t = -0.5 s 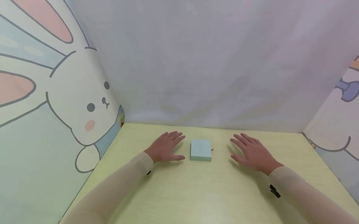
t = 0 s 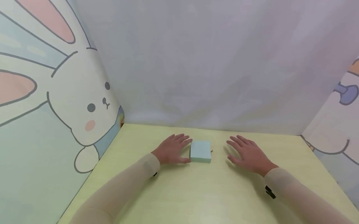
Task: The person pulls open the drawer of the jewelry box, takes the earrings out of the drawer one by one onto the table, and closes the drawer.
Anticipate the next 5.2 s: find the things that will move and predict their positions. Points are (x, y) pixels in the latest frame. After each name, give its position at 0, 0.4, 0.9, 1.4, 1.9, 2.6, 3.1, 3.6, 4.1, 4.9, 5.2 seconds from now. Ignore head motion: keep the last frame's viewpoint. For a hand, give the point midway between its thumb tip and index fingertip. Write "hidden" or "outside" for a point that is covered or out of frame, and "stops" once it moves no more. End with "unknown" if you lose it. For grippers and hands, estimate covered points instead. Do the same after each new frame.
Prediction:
right hand: (230, 151) (227, 150) (223, 151) (220, 153) (214, 154) (215, 156) (216, 156) (217, 156) (218, 156) stops

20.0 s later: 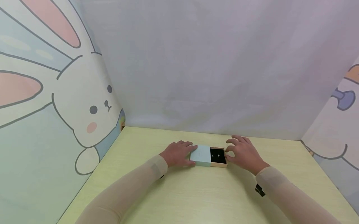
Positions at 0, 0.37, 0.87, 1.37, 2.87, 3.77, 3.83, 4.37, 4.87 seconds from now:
right hand: (229, 157) (228, 157) (227, 157) (225, 157) (222, 158) stops

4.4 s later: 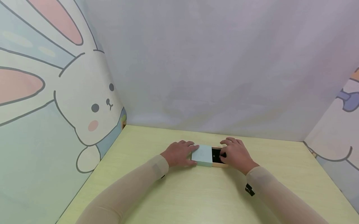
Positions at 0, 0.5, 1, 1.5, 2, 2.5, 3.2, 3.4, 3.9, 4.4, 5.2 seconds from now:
small silver stud earring: (220, 156) (220, 156) (220, 156) (220, 155) (221, 154) (222, 154) (224, 154) (224, 154) (225, 151) (226, 151) (228, 150)
right hand: (223, 159) (223, 159) (223, 158) (224, 158) (224, 157) (225, 157) (227, 157) (227, 157) (229, 154) (230, 154) (232, 153)

